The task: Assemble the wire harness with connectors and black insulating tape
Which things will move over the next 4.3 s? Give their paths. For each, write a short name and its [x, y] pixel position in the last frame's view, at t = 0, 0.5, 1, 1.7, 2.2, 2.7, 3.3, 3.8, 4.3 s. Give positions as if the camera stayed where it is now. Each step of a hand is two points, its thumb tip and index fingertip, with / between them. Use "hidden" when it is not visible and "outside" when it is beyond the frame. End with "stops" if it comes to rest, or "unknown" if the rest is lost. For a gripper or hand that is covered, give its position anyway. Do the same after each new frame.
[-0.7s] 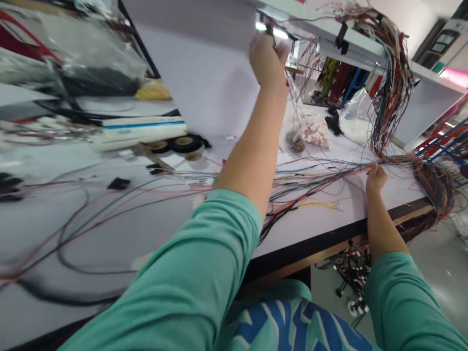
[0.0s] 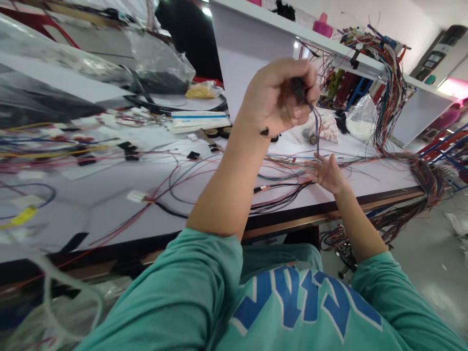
black connector with wires: [299, 91] [254, 143] [196, 58] [181, 33] [131, 99] [24, 124] [69, 126] [82, 130] [89, 137]
left hand: [304, 61]/[308, 82] [250, 153]/[260, 140] [198, 75]/[157, 30] [191, 47]/outside [125, 94]/[101, 67] [20, 113]/outside [57, 118]/[52, 113] [66, 118]/[62, 116] [91, 127]/[80, 124]
right hand: [330, 149]/[315, 155] [390, 114]/[380, 115] unknown

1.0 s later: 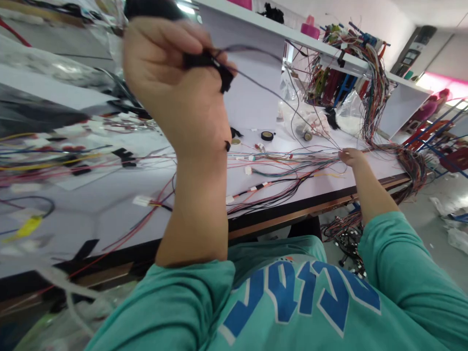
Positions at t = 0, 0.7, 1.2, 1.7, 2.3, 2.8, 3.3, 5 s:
black connector with wires: [212, 66] [200, 46] [144, 104] [32, 133] [73, 133] [82, 137] [88, 144] [101, 152]
left hand: [210, 81]/[187, 47] [205, 57]/[186, 3] [137, 99]/[121, 76] [25, 122]/[9, 113] [57, 126]/[58, 121] [65, 126]/[64, 123] [88, 134]/[79, 131] [98, 147]/[86, 140]

